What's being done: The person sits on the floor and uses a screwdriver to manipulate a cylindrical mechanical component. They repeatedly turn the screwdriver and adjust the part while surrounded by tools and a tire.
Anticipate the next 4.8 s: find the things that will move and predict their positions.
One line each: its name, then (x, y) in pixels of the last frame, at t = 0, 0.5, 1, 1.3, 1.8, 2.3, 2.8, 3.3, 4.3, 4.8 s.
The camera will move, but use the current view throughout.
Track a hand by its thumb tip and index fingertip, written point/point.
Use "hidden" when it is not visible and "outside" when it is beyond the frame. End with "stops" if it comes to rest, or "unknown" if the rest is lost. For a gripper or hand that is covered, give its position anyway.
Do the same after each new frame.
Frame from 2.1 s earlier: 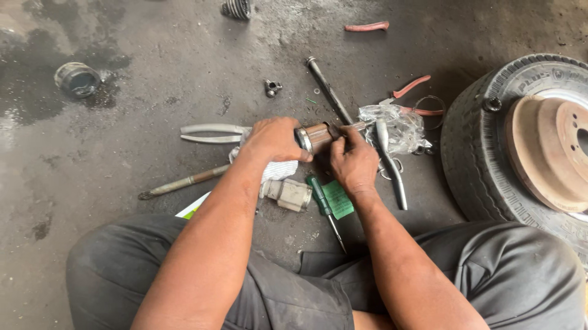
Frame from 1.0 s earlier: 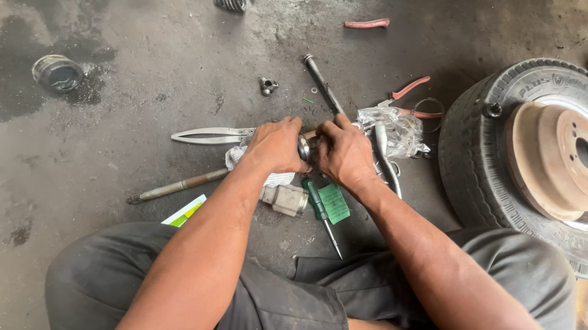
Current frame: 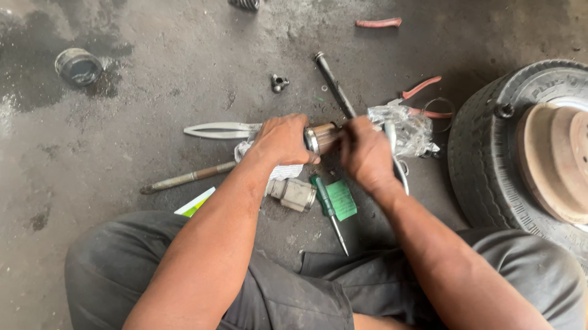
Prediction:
right hand: (344, 133)/(347, 129) (345, 131)/(348, 129) (327, 141)/(332, 136) (334, 135)/(340, 131) (327, 142)/(332, 134) (334, 143)/(340, 137) (331, 153)/(335, 130) (343, 140)/(342, 133) (341, 132)/(346, 128) (332, 135)/(327, 129)

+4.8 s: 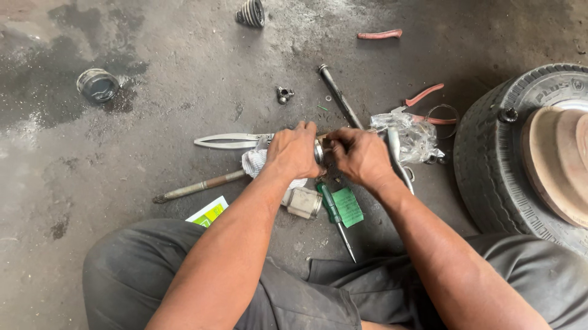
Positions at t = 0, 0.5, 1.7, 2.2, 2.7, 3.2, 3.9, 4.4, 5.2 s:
right hand: (336, 142)/(331, 136) (351, 135)/(349, 129) (342, 148)/(338, 141) (348, 136)/(346, 131) (333, 156)/(339, 146) (334, 151)/(344, 144) (328, 160)/(332, 148) (328, 164)/(334, 154) (333, 152)/(340, 153)

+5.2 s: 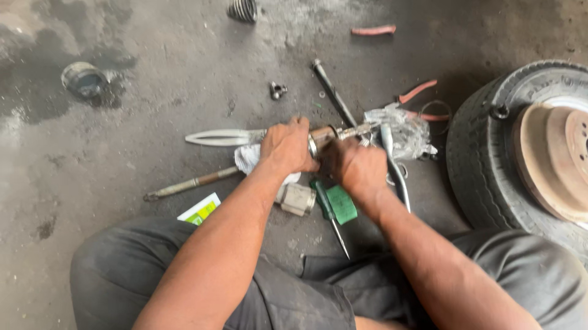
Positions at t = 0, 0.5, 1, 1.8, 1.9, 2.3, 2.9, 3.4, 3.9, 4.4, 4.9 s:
axle shaft with rusty cylindrical CV joint: (322, 138) (321, 141) (322, 138) (324, 145) (322, 145) (320, 147) (320, 142) (317, 143) (317, 158) (315, 134) (313, 133)
left hand: (314, 169)/(300, 128) (315, 170)/(299, 129) (314, 170)/(299, 129) (312, 173)/(299, 145) (314, 174)/(301, 141) (315, 178)/(306, 139) (313, 169)/(298, 132) (312, 168)/(296, 130) (312, 184)/(296, 145) (317, 159)/(301, 125) (308, 161)/(294, 126)
right hand: (328, 150)/(335, 151) (337, 149)/(341, 146) (331, 154)/(335, 148) (347, 137)/(343, 127) (342, 145)/(340, 127) (334, 154)/(333, 135) (337, 146)/(339, 126) (335, 142)/(337, 121) (337, 158)/(338, 132) (333, 144)/(333, 120) (326, 145)/(324, 121)

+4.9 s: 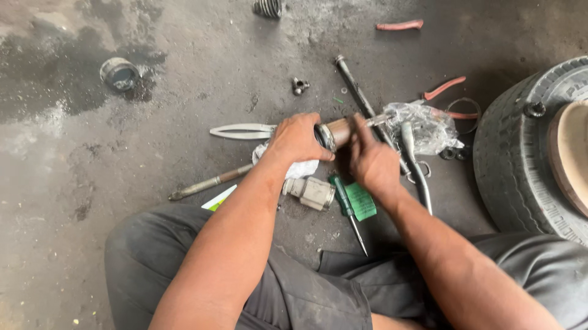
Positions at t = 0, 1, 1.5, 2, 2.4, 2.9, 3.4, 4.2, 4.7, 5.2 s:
axle shaft with rusty cylindrical CV joint: (336, 133) (339, 131) (338, 140) (313, 149) (313, 149) (339, 136) (339, 129) (340, 130) stops
white rag: (301, 169) (301, 169) (301, 169) (359, 117) (343, 107) (294, 222) stops
flat metal scraper blade: hidden hidden hidden (373, 167) (373, 167) (362, 175) (358, 128) (364, 123) stops
left hand: (329, 159)/(316, 125) (329, 163)/(318, 115) (330, 167)/(320, 125) (344, 88)/(343, 75) (352, 81)/(353, 63) (326, 153)/(307, 120) (341, 157)/(319, 125) (338, 156)/(320, 129) (337, 162)/(323, 126) (341, 161)/(327, 125)
right hand: (348, 144)/(347, 121) (340, 151)/(341, 122) (350, 150)/(352, 123) (370, 122)/(366, 104) (380, 112)/(355, 123) (375, 181)/(376, 171) (365, 128)/(370, 111) (354, 126)/(356, 125) (353, 123)/(357, 122) (360, 122)/(366, 121)

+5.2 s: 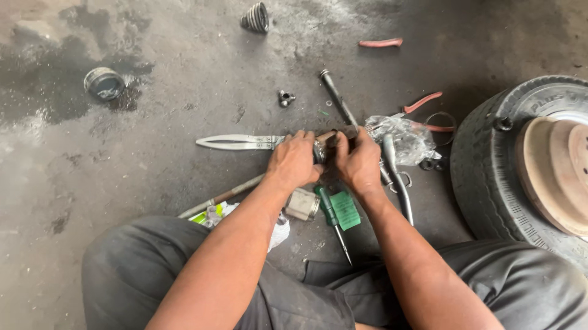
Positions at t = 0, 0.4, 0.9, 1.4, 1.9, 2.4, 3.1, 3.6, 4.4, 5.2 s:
flat metal scraper blade: (347, 134) (346, 137) (347, 140) (348, 143) (354, 139) (362, 143) (345, 148) (347, 149) hidden hidden
right hand: (341, 135)/(346, 134) (345, 134)/(349, 135) (340, 138)/(346, 138) (351, 133)/(359, 135) (355, 137)/(360, 137) (349, 143)/(354, 145) (344, 151)/(345, 150) (345, 150)/(347, 149) (334, 158)/(335, 157) (333, 160)/(336, 158)

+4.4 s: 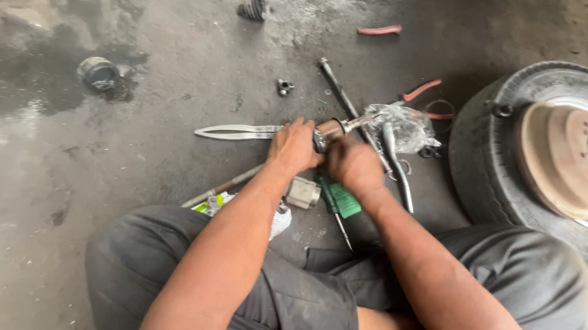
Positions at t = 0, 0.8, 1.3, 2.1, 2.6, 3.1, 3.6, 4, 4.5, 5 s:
right hand: (334, 146)/(334, 145) (332, 148)/(336, 146) (348, 141)/(350, 141) (327, 152)/(331, 150) (329, 150)/(335, 144) (328, 148)/(334, 147) (327, 148)/(333, 146) (339, 135)/(344, 138) (345, 131)/(349, 130) (340, 131)/(345, 135)

